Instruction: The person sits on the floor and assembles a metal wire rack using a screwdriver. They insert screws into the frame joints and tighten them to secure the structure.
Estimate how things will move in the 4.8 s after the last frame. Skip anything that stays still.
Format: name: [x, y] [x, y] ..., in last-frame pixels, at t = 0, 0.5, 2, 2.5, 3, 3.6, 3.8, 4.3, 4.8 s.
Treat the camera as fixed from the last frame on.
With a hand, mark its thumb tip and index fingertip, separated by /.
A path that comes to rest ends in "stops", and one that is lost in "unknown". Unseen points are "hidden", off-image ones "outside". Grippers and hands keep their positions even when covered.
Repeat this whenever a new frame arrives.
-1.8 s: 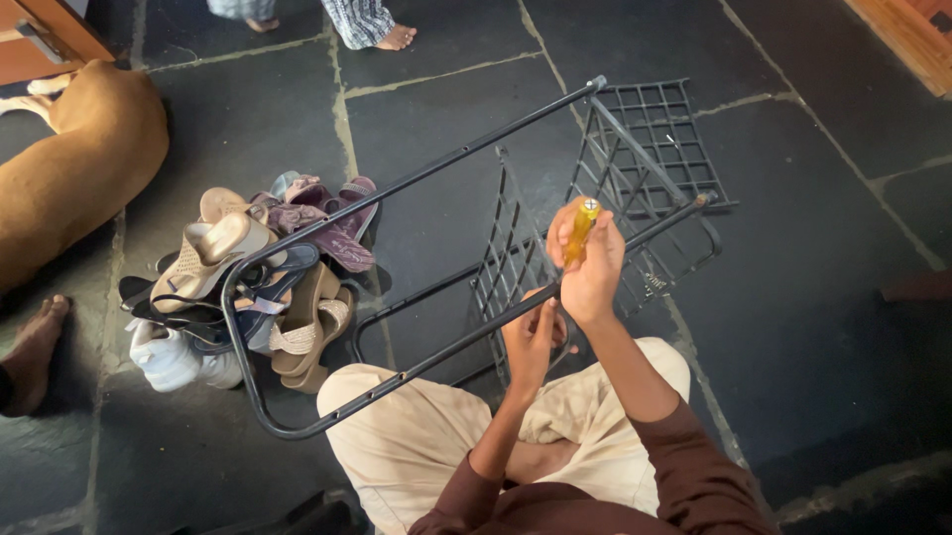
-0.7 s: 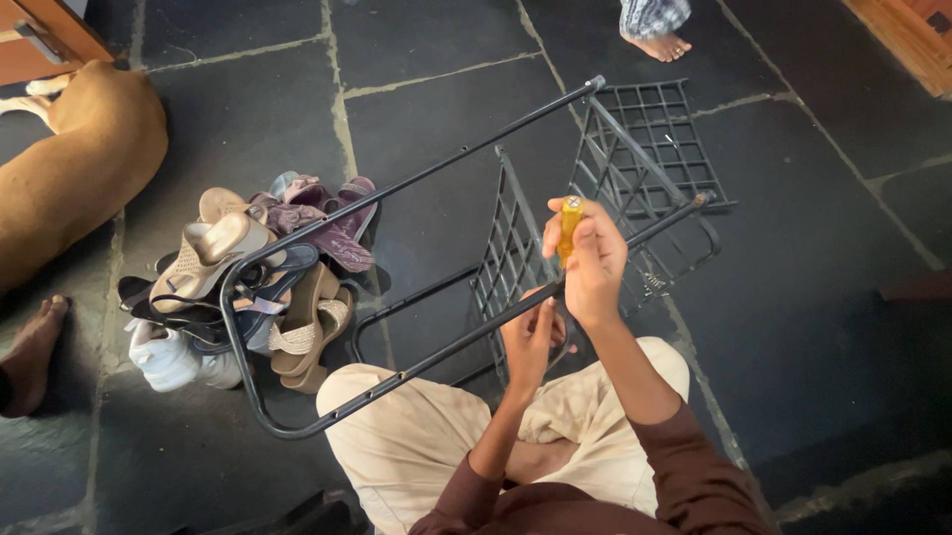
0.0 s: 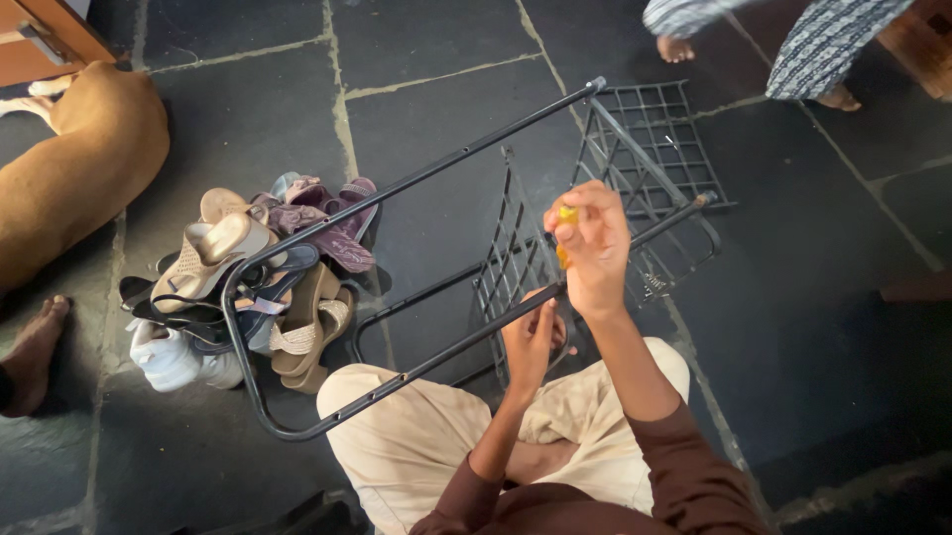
right hand: [560, 230]/[569, 203] [594, 225]/[570, 202] [572, 226]/[587, 200] [592, 220]/[583, 193] [583, 224]/[591, 199] [599, 216]/[593, 195] [581, 221]/[600, 199] [591, 223]/[587, 200] [575, 226]/[596, 202]

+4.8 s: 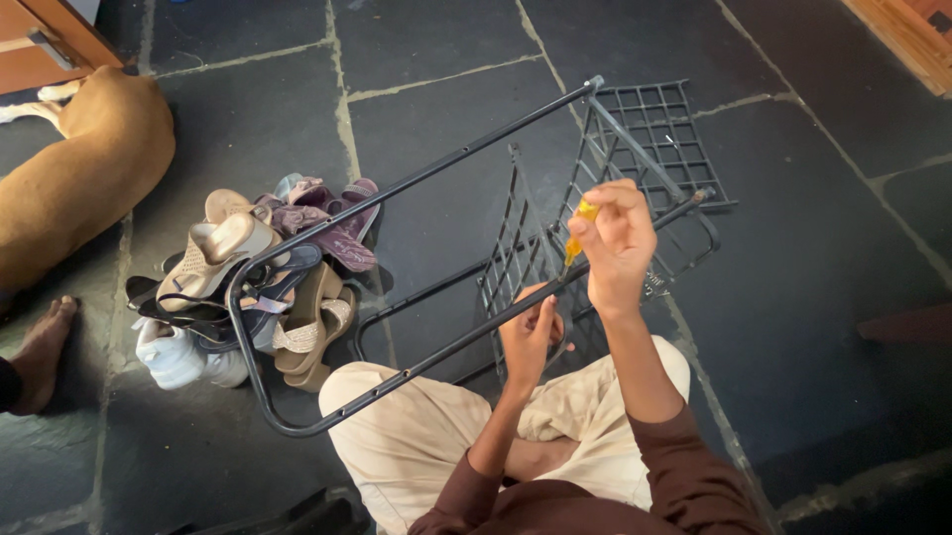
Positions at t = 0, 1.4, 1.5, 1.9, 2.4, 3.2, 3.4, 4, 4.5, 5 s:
right hand: [571, 223]/[592, 199] [582, 234]/[583, 211] [583, 231]/[583, 210] [603, 218]/[590, 200] [607, 222]/[591, 216] [601, 225]/[584, 213] [595, 219]/[576, 224] [573, 226]/[582, 200] [600, 214]/[593, 186] [587, 214]/[584, 197]

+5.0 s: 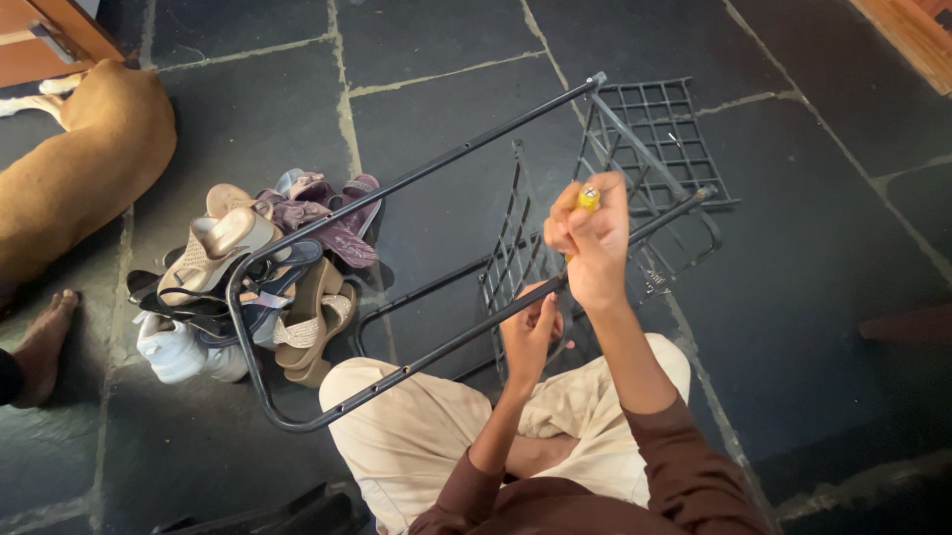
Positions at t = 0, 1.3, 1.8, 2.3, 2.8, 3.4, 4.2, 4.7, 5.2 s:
yellow-handled screwdriver: [583, 217] [569, 225] [568, 225] [572, 230] [591, 220] [595, 278] [583, 278] [601, 294] [621, 313]
black metal rack frame: [480, 259] [480, 259] [480, 259] [479, 258] [480, 258] [481, 257] [489, 254] [499, 246] [500, 253]
black grid shelf: [519, 265] [519, 265] [519, 265] [518, 264] [518, 264] [519, 263] [517, 277] [532, 374] [532, 374]
left hand: [552, 296]/[558, 285] [552, 296]/[559, 288] [554, 296]/[560, 288] [552, 295]/[558, 286] [551, 295]/[557, 287] [550, 296]/[555, 291] [541, 299]/[544, 296] [522, 297]/[530, 297] [519, 304]/[527, 301]
right hand: [588, 211]/[586, 194] [586, 215]/[563, 194] [589, 211]/[570, 193] [589, 224]/[572, 209] [621, 203]/[584, 202] [561, 275]/[570, 255] [572, 262]/[566, 255] [585, 265]/[587, 264] [601, 286]/[601, 280]

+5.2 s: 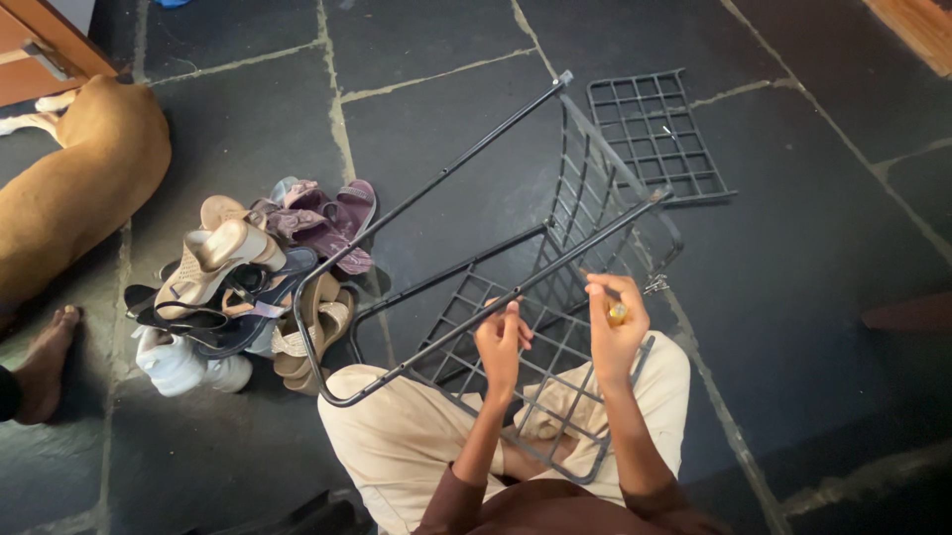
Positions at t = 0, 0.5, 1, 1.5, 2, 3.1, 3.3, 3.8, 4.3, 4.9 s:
yellow-handled screwdriver: [616, 314] [663, 340] [707, 327] [687, 313] [648, 393] [671, 310] [661, 317] [610, 329] [594, 326] [869, 460]
black grid shelf: [533, 372] [533, 372] [533, 372] [533, 372] [533, 372] [533, 372] [533, 372] [529, 375] [533, 365] [752, 465]
left hand: [514, 305]/[522, 302] [556, 325]/[560, 321] [593, 350]/[588, 351] [604, 359]/[602, 357] [617, 370]/[612, 371] [525, 381]/[531, 373] [486, 361]/[483, 351] [443, 340]/[429, 335] [451, 344]/[448, 343] [580, 441]/[581, 417]
right hand: [595, 286]/[594, 281] [636, 315]/[634, 307] [695, 318]/[695, 314] [676, 308]/[675, 302] [621, 379]/[618, 371] [651, 307]/[671, 305] [647, 314]/[655, 326] [591, 332]/[603, 328] [586, 324]/[591, 321] [831, 442]/[832, 411]

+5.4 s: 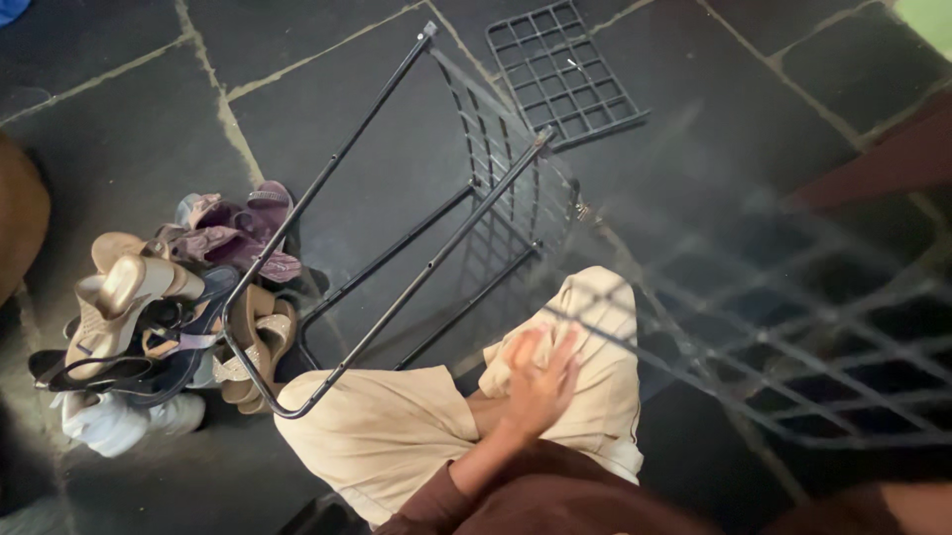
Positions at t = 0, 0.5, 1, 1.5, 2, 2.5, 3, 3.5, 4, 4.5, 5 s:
yellow-handled screwdriver: [722, 211] [692, 144] [672, 100] [654, 77] [580, 161] [594, 133] [593, 138] [598, 130] [615, 160] [637, 194] [652, 206]
black metal rack frame: [408, 226] [408, 226] [408, 226] [408, 226] [408, 226] [408, 226] [408, 226] [408, 226] [408, 226] [395, 230] [387, 254]
black grid shelf: [635, 217] [614, 132] [599, 74] [562, 68] [566, 62] [566, 47] [573, 49] [574, 48] [567, 46] [580, 79] [586, 101]
black grid shelf: [562, 74] [562, 74] [562, 74] [562, 74] [562, 74] [562, 74] [562, 74] [562, 74] [564, 62] [578, 90] [584, 108]
left hand: [576, 357]/[577, 332] [500, 322]/[489, 295] [502, 312]/[495, 289] [509, 312]/[506, 291] [523, 325]/[521, 303] [520, 331]/[510, 299] [518, 332]/[507, 299] [517, 330]/[509, 300] [469, 323]/[460, 292] [453, 318]/[449, 302] [448, 336]/[442, 326]

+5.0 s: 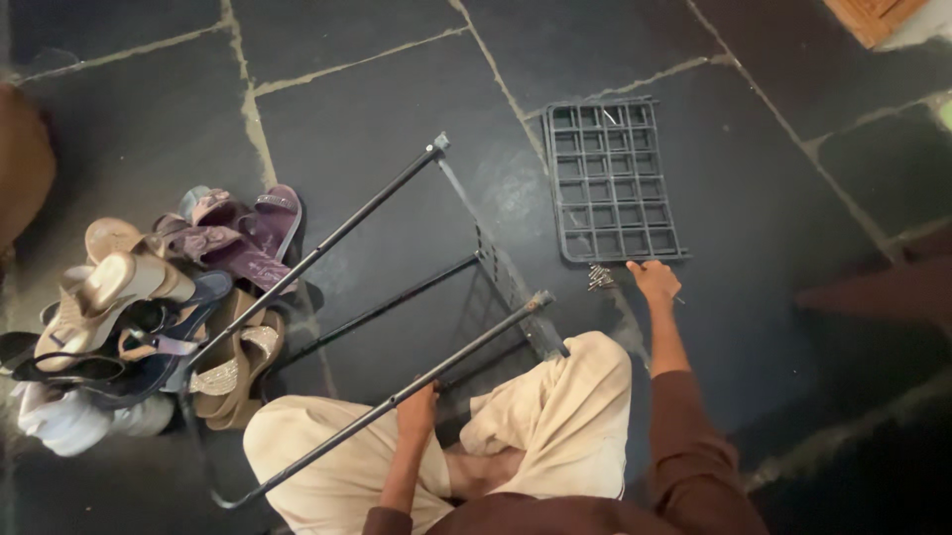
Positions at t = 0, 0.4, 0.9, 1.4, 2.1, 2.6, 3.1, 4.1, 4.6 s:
yellow-handled screwdriver: [666, 290] [642, 303] [625, 299] [597, 337] [633, 369] [410, 391] [376, 358] [480, 351] [463, 421]
black metal rack frame: [387, 315] [372, 325] [321, 373] [339, 345] [453, 277] [429, 308] [371, 271] [374, 271] [405, 286]
left hand: [438, 394]/[434, 382] [421, 416]/[382, 347] [347, 429]/[377, 370] [359, 382]/[354, 379] [353, 252]/[372, 248] [338, 260]/[352, 232] [300, 288]/[301, 278] [234, 291]/[244, 290] [244, 267]/[255, 254]
right hand: [621, 256]/[638, 266] [624, 296]/[632, 299] [608, 291]/[599, 293] [574, 338]/[574, 336] [598, 352]/[603, 347] [402, 379]/[406, 360] [381, 342]/[369, 326] [459, 336]/[460, 306] [439, 409]/[436, 370]

